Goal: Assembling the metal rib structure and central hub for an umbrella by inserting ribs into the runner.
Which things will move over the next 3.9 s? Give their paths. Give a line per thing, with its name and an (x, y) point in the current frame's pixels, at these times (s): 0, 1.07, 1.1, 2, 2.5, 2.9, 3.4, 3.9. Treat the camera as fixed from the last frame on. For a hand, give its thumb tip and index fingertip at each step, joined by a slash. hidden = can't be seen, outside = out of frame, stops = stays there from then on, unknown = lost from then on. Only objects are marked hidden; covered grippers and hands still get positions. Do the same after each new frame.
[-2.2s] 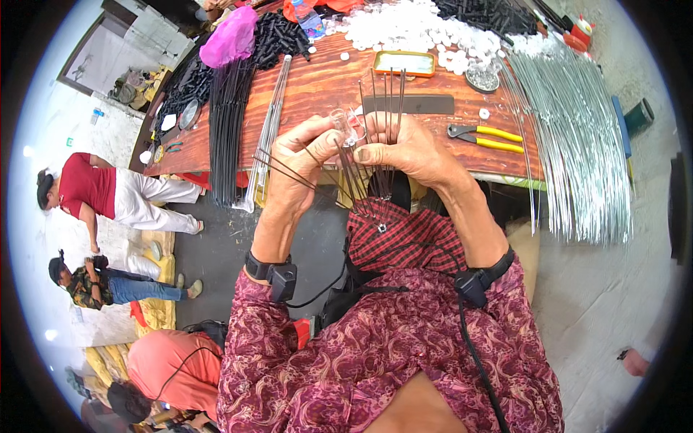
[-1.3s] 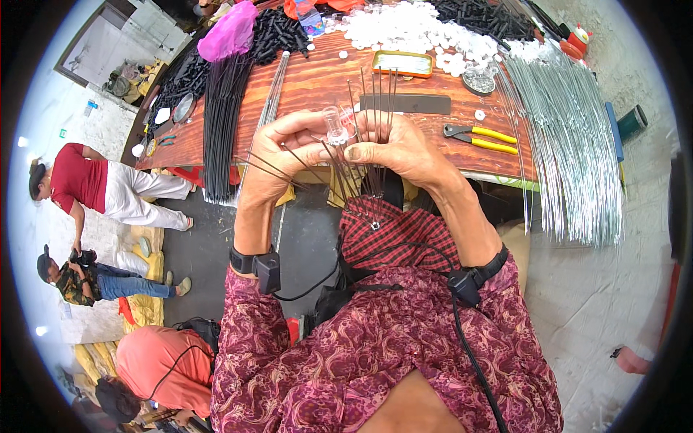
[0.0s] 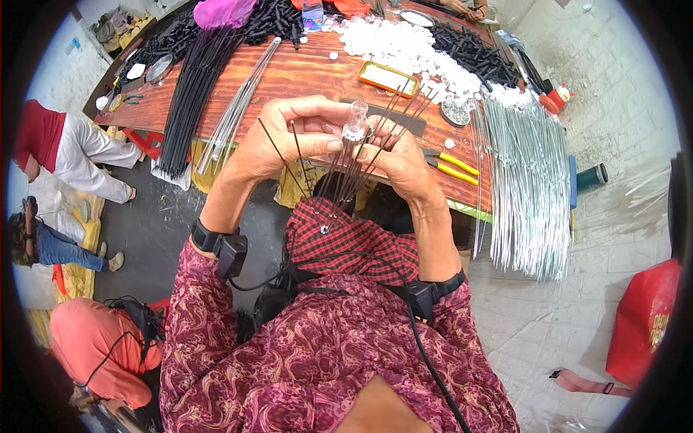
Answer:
umbrella rib assembly with clear plastic runner: (346, 162) (341, 165) (341, 165) (320, 160) (318, 163) (314, 162) (312, 158) (307, 158)
left hand: (337, 145)/(348, 115) (328, 136)/(342, 114) (326, 132)/(341, 114) (316, 148)/(308, 107) (304, 142)/(299, 113) (298, 144)/(295, 110) (298, 136)/(288, 107) (289, 139)/(285, 103)
right hand: (355, 151)/(353, 138) (348, 152)/(347, 139) (347, 152)/(347, 139) (312, 147)/(314, 137) (311, 158)/(313, 145) (327, 148)/(314, 139) (316, 145)/(315, 140) (312, 147)/(314, 142)

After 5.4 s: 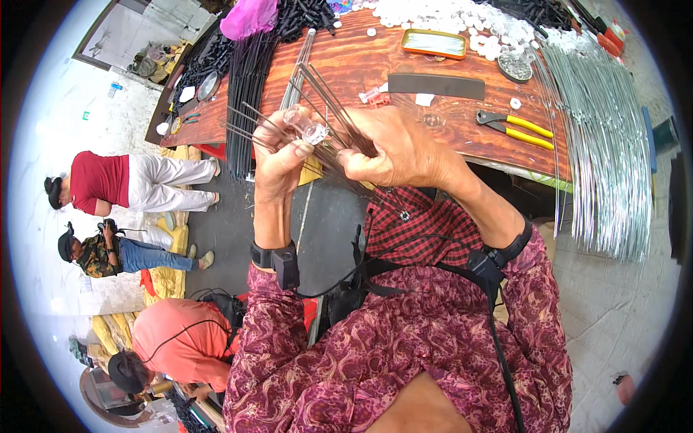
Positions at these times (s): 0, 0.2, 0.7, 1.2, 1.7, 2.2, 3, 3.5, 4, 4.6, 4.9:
umbrella rib assembly with clear plastic runner: (334, 150) (332, 153) (337, 151) (369, 147) (366, 140) (353, 151) stops
left hand: (306, 151)/(299, 116) (306, 155)/(296, 123) (314, 160)/(305, 127) (352, 161)/(361, 130) (345, 134)/(348, 98) (343, 138)/(325, 107) (336, 142)/(326, 111) (339, 140)/(329, 107) (334, 147)/(329, 114) (335, 148)/(331, 114) (337, 148)/(333, 119)
right hand: (347, 157)/(353, 140) (344, 159)/(347, 146) (349, 159)/(346, 151) (382, 157)/(369, 136) (376, 144)/(363, 127) (358, 150)/(357, 137) (366, 142)/(367, 134) (367, 142)/(372, 138) (377, 157)/(361, 146) (362, 154)/(364, 151) (364, 148)/(369, 144)

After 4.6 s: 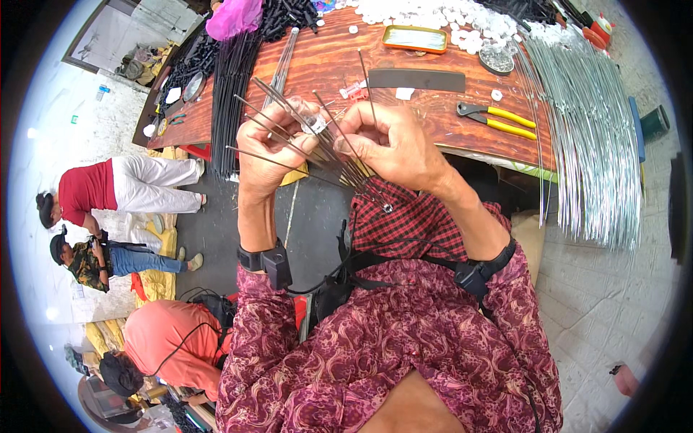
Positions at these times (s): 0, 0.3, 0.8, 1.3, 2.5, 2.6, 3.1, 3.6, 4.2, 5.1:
umbrella rib assembly with clear plastic runner: (328, 146) (332, 145) (332, 148) (331, 148) (329, 162) (327, 166) (354, 135) (362, 126) (368, 133) (355, 131)
left hand: (314, 139)/(310, 106) (316, 140)/(312, 112) (318, 142)/(309, 107) (319, 136)/(308, 106) (312, 158)/(317, 119) (303, 166)/(313, 128) (344, 129)/(321, 104) (363, 120)/(326, 80) (335, 114)/(337, 71) (350, 132)/(345, 95)
right hand: (341, 145)/(343, 142) (342, 139)/(348, 135) (343, 143)/(352, 144) (343, 143)/(355, 144) (342, 161)/(348, 158) (342, 161)/(350, 154) (397, 95)/(357, 109) (371, 117)/(354, 109) (378, 116)/(343, 114) (373, 129)/(377, 102)

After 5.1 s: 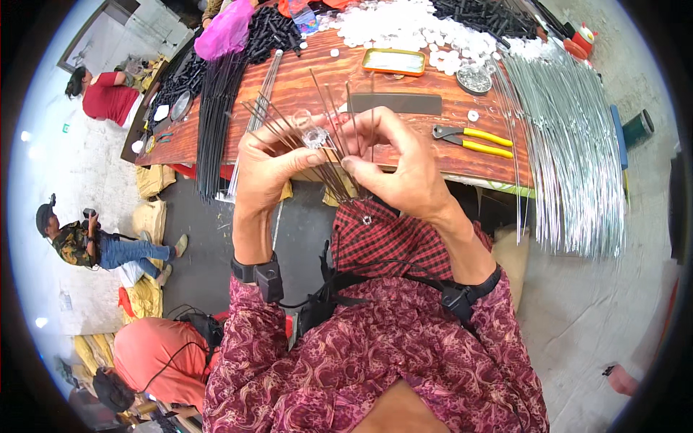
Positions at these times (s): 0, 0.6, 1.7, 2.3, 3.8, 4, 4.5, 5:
umbrella rib assembly with clear plastic runner: (330, 160) (331, 165) (323, 173) (322, 171) (346, 170) (332, 175) (316, 184) (329, 182)
left hand: (326, 161)/(321, 124) (326, 163)/(318, 124) (314, 171)/(307, 135) (317, 172)/(305, 135) (236, 226)/(232, 206) (284, 316)/(297, 313) (296, 313)/(317, 307) (305, 312)/(327, 314)
right hand: (348, 158)/(351, 132) (343, 157)/(353, 149) (334, 171)/(340, 161) (335, 170)/(339, 159) (356, 131)/(337, 160) (349, 141)/(328, 164) (325, 161)/(310, 181) (347, 156)/(327, 178)

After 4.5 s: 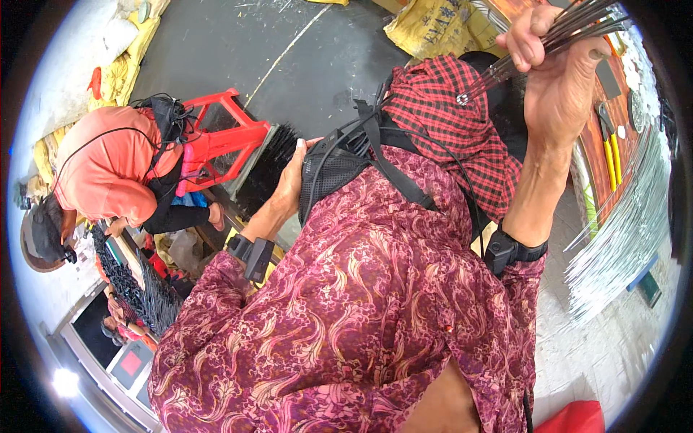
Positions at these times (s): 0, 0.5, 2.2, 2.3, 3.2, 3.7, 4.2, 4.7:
umbrella rib assembly with clear plastic runner: (550, 41) (548, 51) (543, 51) (544, 53) (563, 76) stops
left hand: (300, 138)/(325, 141) (307, 140)/(331, 154) (293, 128)/(317, 144) (293, 128)/(317, 144) (346, 86)/(355, 117) (343, 86)/(358, 125) (342, 88)/(355, 126) (336, 96)/(352, 124)
right hand: (605, 55)/(535, 26) (614, 78)/(545, 43) (622, 68)/(548, 38) (623, 69)/(549, 38) (644, 118)/(577, 68) (643, 116)/(572, 64) stops

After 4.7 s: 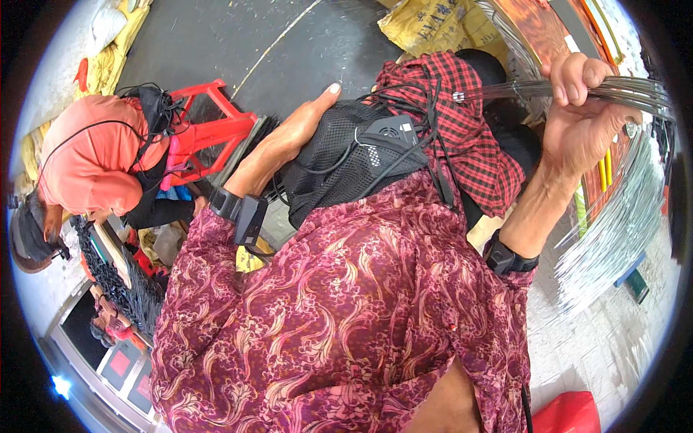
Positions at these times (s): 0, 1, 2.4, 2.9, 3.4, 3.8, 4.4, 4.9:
umbrella rib assembly with clear plastic runner: (572, 88) (606, 91) (583, 87) (612, 85) (598, 78) (582, 83) (563, 75) (555, 68)
left hand: (334, 88)/(348, 117) (328, 111)/(337, 128) (308, 155)/(310, 157) (317, 119)/(319, 116) (565, 43)/(552, 36) (344, 59)/(340, 63) (308, 149)/(305, 150) (309, 157)/(305, 154)
right hand: (643, 139)/(581, 77) (615, 121)/(561, 83) (622, 118)/(565, 69) (622, 113)/(570, 73) (609, 104)/(559, 70) (632, 116)/(580, 66) (631, 101)/(569, 55) (626, 88)/(562, 45)

